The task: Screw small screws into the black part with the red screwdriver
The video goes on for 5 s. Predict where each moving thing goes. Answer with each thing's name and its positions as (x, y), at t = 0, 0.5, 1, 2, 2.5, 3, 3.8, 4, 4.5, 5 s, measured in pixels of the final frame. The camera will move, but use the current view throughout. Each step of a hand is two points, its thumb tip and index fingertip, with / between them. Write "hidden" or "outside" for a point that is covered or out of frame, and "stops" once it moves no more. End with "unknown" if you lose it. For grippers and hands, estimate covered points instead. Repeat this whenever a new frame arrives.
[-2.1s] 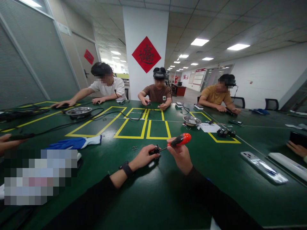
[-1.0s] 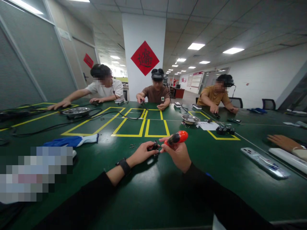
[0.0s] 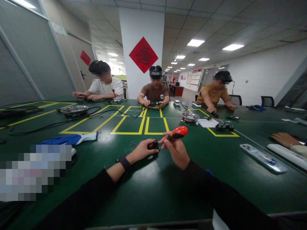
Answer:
red and black screwdriver: (174, 135) (176, 134) (176, 136) (180, 136) (173, 136) (176, 135) (175, 133) (176, 131) (175, 129) (183, 130)
left hand: (158, 151)/(157, 147) (158, 148)/(157, 147) (158, 149)/(159, 146) (159, 149)/(160, 144) (159, 150)/(159, 146) (159, 149)/(160, 146) (159, 150)/(159, 147) (159, 149)/(158, 148) (159, 150)/(158, 148) (158, 151)/(160, 141)
right hand: (166, 141)/(164, 135) (166, 140)/(167, 135) (165, 141)/(167, 137) (167, 138)/(169, 135) (163, 144)/(166, 138) (166, 141)/(166, 134) (166, 139)/(170, 135) (169, 137)/(171, 131) (169, 137)/(170, 131) (177, 133)/(176, 131)

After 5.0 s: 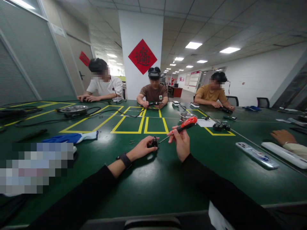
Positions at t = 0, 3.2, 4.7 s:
red and black screwdriver: (181, 127) (162, 135) (160, 142)
right hand: (175, 130)/(174, 129) (168, 134)/(166, 135) (162, 149)/(166, 143)

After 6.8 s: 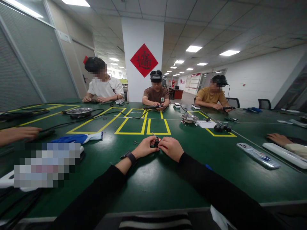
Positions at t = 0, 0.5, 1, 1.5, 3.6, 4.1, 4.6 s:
red and black screwdriver: hidden (162, 143) (162, 142) (175, 129) hidden (173, 132) (166, 119)
right hand: (160, 146)/(159, 147) (162, 142)/(162, 142) (163, 148)/(162, 141) (176, 130)/(181, 129) unknown

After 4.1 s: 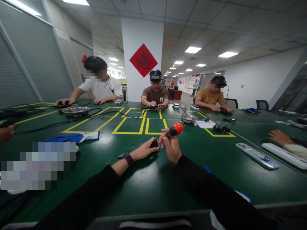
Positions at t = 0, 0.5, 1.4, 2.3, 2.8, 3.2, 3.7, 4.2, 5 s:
red and black screwdriver: (172, 132) (165, 118) (171, 130) (175, 130) (173, 128) (175, 129) (175, 130) (176, 134) (183, 132)
right hand: (164, 137)/(161, 135) (161, 125)/(160, 123) (165, 136)/(164, 130) (168, 135)/(169, 130) (168, 135)/(167, 129) (166, 135)/(170, 132) (165, 134)/(170, 131) (164, 137)/(167, 135) (181, 129)/(179, 132)

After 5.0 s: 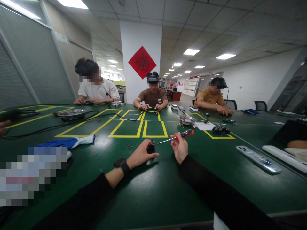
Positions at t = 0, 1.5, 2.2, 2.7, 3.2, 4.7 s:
red and black screwdriver: (181, 135) (165, 136) (160, 140) (156, 142) (157, 141) (158, 150)
left hand: (157, 154)/(155, 144) (154, 156)/(154, 144) (129, 136)/(126, 133) (132, 142)/(132, 137) (133, 142)/(133, 137) (142, 137)/(142, 143)
right hand: (179, 133)/(177, 135) (161, 136)/(163, 134) (167, 136)/(166, 136) (165, 137)/(164, 136) (165, 137)/(163, 136) (157, 153)/(159, 152)

